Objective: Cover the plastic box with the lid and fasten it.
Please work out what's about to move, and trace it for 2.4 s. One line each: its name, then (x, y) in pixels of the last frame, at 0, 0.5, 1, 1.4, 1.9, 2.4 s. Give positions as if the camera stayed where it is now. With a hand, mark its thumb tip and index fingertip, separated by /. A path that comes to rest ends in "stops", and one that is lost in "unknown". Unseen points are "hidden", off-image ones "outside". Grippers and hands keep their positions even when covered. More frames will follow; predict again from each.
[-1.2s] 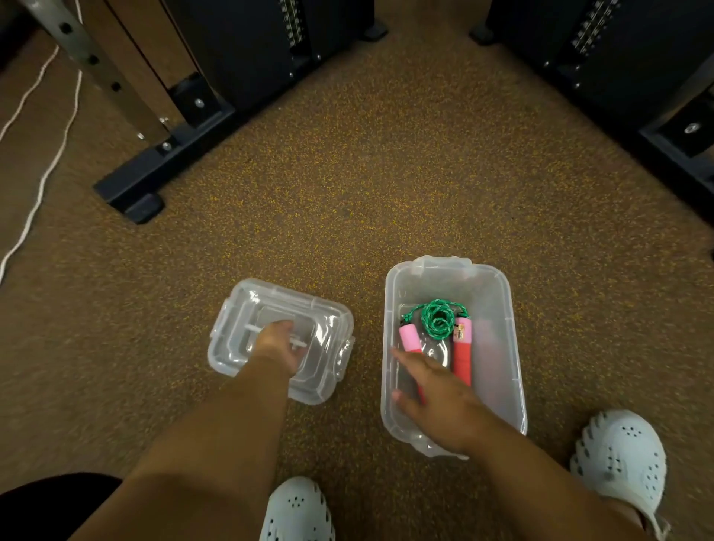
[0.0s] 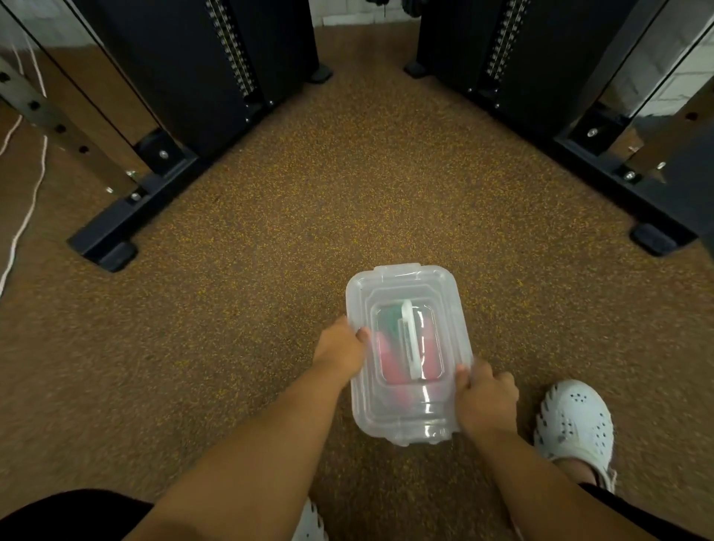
clear plastic lid with handle: (408, 348) (399, 333) stops
clear plastic box with jump rope: (408, 359) (399, 342) stops
left hand: (362, 328)/(350, 329) (368, 351)/(374, 362) (381, 352)/(377, 364) (348, 342)/(326, 338) stops
right hand: (463, 367)/(477, 365) (455, 352)/(485, 335) (469, 341)/(483, 328) (452, 354)/(477, 348) (463, 347)/(478, 338) (471, 346)/(491, 333)

